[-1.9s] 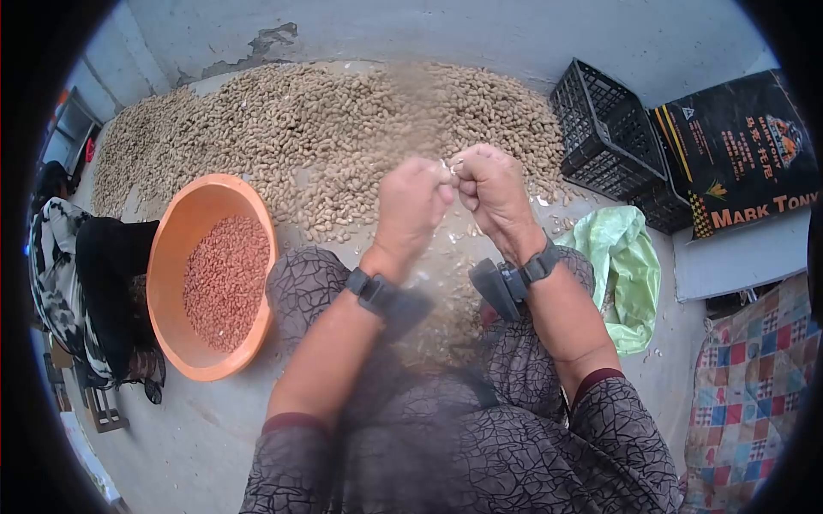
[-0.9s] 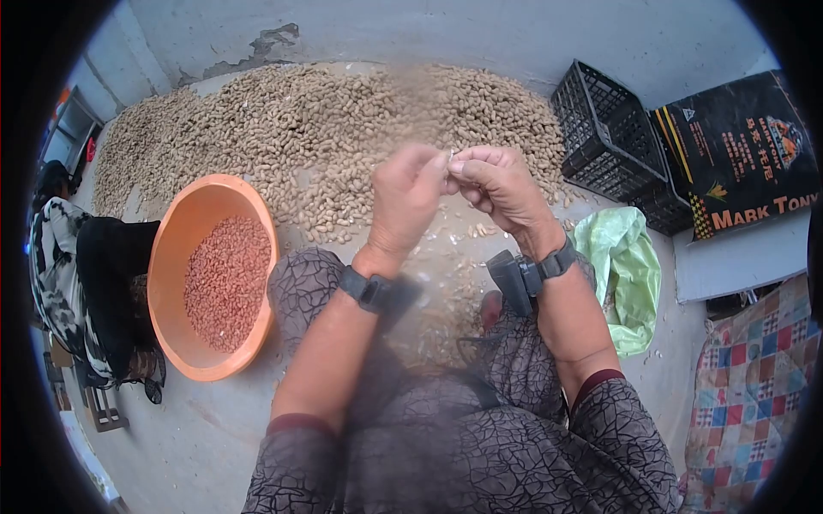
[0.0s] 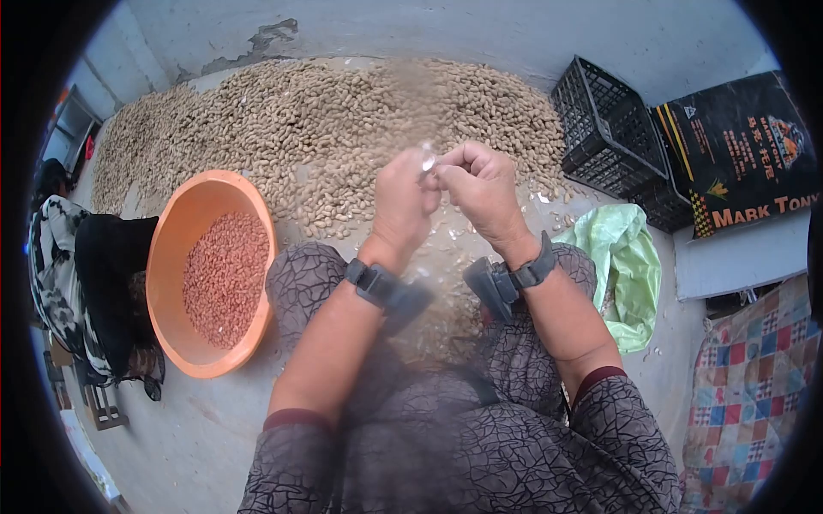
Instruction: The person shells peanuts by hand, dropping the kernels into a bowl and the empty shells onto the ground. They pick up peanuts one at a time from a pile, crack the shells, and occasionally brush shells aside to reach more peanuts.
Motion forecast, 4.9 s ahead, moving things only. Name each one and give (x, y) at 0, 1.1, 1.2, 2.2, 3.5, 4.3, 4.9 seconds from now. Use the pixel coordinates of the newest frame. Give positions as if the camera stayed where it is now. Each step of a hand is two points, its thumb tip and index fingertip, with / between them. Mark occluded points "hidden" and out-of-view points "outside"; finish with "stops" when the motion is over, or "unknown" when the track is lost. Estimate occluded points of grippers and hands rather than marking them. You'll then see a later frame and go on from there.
left hand: (418, 151)/(431, 162) (479, 196)/(488, 182) (474, 205)/(485, 194) (468, 197)/(462, 200) (437, 159)/(446, 160) (456, 163)/(472, 154) (432, 147)/(461, 184)
right hand: (442, 167)/(440, 171) (469, 138)/(450, 171) (465, 142)/(447, 175) (462, 146)/(437, 172) (457, 161)/(452, 152) (447, 165)/(425, 165) (444, 162)/(436, 172)

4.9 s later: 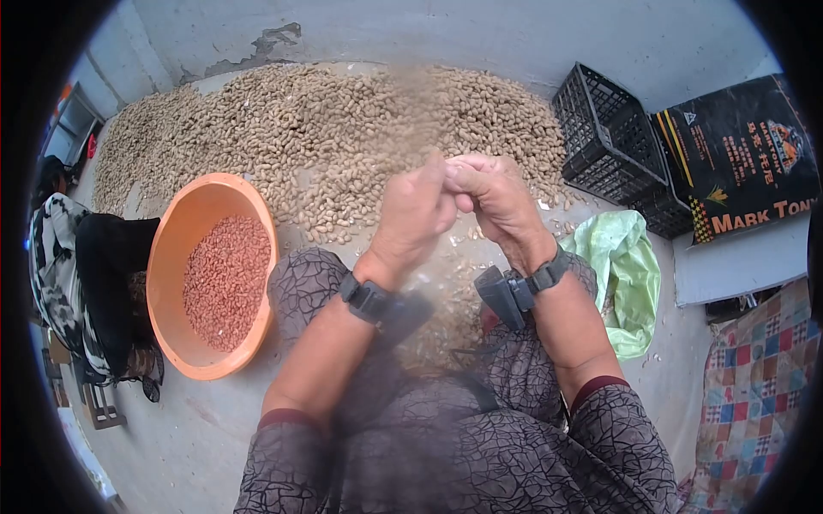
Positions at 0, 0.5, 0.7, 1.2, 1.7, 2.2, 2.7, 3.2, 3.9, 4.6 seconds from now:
peanut pod: (445, 167) (440, 161) (438, 159) (444, 166) (453, 179) (448, 179) (443, 179) (439, 179) (454, 212) (460, 268)
left hand: (434, 154)/(462, 191) (442, 157)/(464, 172) (427, 155)/(445, 161) (437, 164)/(445, 188) (455, 177)/(452, 193) (455, 182)/(450, 198) (448, 173)/(445, 193) (430, 170)/(442, 187) (452, 183)/(456, 212) (454, 264)/(443, 287)
right hand: (446, 169)/(438, 179) (447, 163)/(432, 174) (451, 154)/(439, 158) (452, 167)/(442, 164) (462, 180)/(456, 180) (458, 180)/(461, 182) (450, 184)/(450, 189) (445, 185)/(445, 181) (456, 207)/(459, 212) (471, 259)/(466, 267)

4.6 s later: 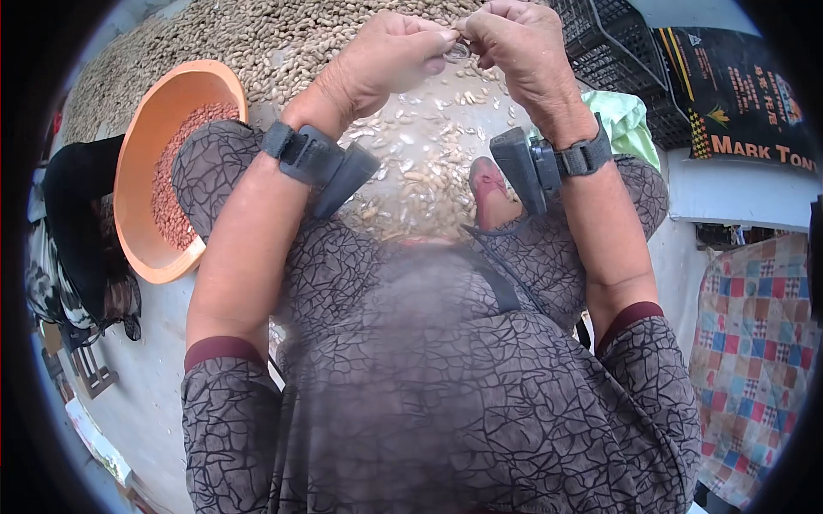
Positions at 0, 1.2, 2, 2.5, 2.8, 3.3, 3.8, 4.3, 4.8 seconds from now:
peanut pod: (458, 39) outside outside outside outside hidden hidden hidden (336, 62)
left hand: (450, 41)/(436, 67) outside outside outside outside (316, 41)/(326, 39) (330, 55)/(341, 53) (333, 65)/(338, 66) (327, 70)/(337, 68)
right hand: (472, 20)/(466, 32) outside outside outside outside (321, 40)/(312, 36) (331, 52)/(323, 48) (332, 70)/(330, 63) (339, 66)/(333, 57)

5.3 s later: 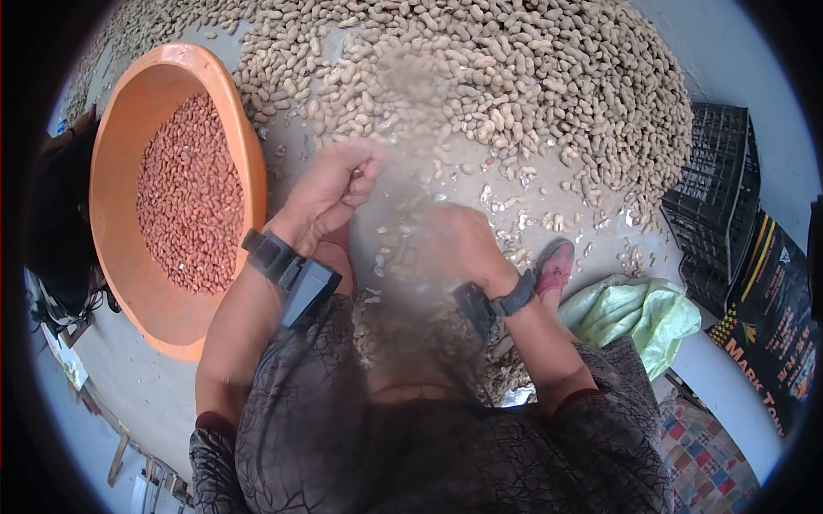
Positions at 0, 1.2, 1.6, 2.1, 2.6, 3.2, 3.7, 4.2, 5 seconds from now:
handful of red peanut kernels: hidden (362, 180) (364, 183) (376, 200) (368, 198) (355, 197) (217, 162) hidden hidden
handful of unshelled peanuts: hidden hidden hidden hidden (505, 118) (493, 143) (498, 172) (545, 219) outside
left hand: (375, 149)/(380, 159) (374, 153)/(382, 162) (376, 157)/(384, 167) (384, 160)/(396, 180) (377, 166)/(385, 183) (363, 166)/(372, 182) (215, 131)/(230, 137) (206, 167)/(214, 165) unknown
right hand: (423, 237)/(423, 221) (492, 168)/(492, 166) (496, 174)/(495, 170) (453, 174)/(446, 167) (496, 124)/(515, 106) (480, 144)/(488, 133) (508, 155)/(495, 149) (437, 161)/(448, 164) unknown

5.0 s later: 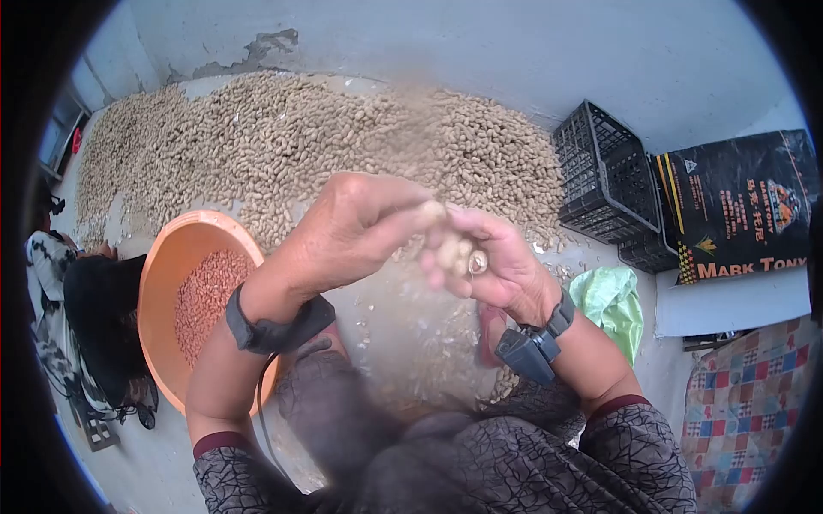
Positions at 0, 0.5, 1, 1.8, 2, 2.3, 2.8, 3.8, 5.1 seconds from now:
handful of unshelled peanuts: (457, 253) (582, 296) (579, 283) (575, 261) (574, 256) (575, 248) (563, 245) (537, 238) (517, 237)
peanut pod: (431, 212) (572, 273) (557, 273) (536, 285) hidden hidden hidden (492, 229) (478, 214)
left hand: (419, 223)/(431, 205) (586, 279)/(587, 249) (557, 301)/(566, 261) (540, 266)/(549, 255) (531, 257)/(541, 251) (526, 245)/(540, 236) (532, 255)/(531, 228) (475, 223)/(497, 215) (465, 202)/(495, 197)
right hand: (453, 217)/(435, 234) (594, 240)/(560, 236) (549, 284)/(526, 271) (547, 254)/(535, 270) (549, 252)/(539, 264) (553, 249)/(542, 262) (539, 245)/(530, 254) (508, 229)/(500, 238) (485, 229)/(479, 231)

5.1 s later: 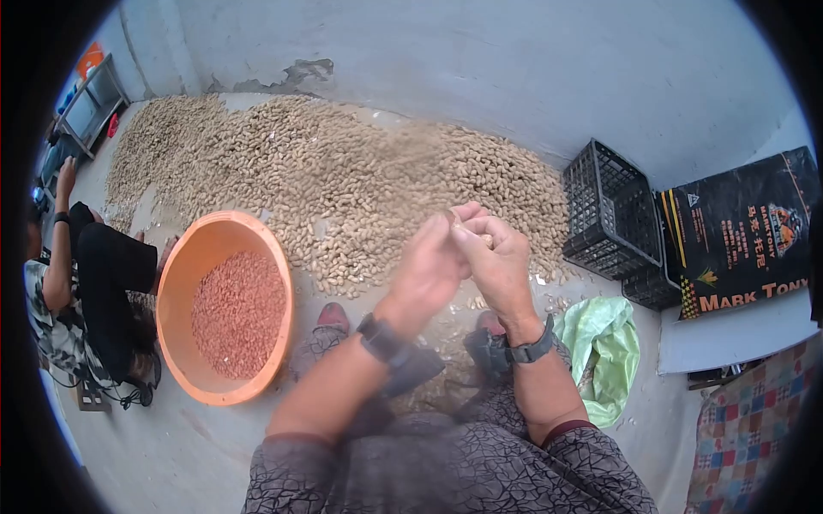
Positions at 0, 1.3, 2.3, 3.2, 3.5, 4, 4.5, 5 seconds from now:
handful of unshelled peanuts: (486, 239) (490, 256) (491, 247) (490, 251) (489, 253) (500, 248) (489, 256) hidden
peanut pod: (455, 220) (470, 229) (462, 230) hidden hidden hidden hidden hidden
peanut pod: hidden hidden hidden (481, 249) (471, 244) (468, 238) (455, 239) (458, 235)
left hand: (444, 209)/(471, 208) (450, 217)/(471, 213) (457, 231)/(470, 229) (474, 247)/(469, 239) (469, 243)/(461, 245) (460, 230)/(461, 240) (444, 227)/(456, 242) (449, 236)/(460, 245)
right hand: (460, 231)/(456, 234) (490, 221)/(481, 234) (465, 241)/(465, 243) (473, 251)/(477, 254) (468, 254)/(469, 257) (474, 247)/(472, 250) (465, 251)/(461, 251) (462, 260)/(461, 261)

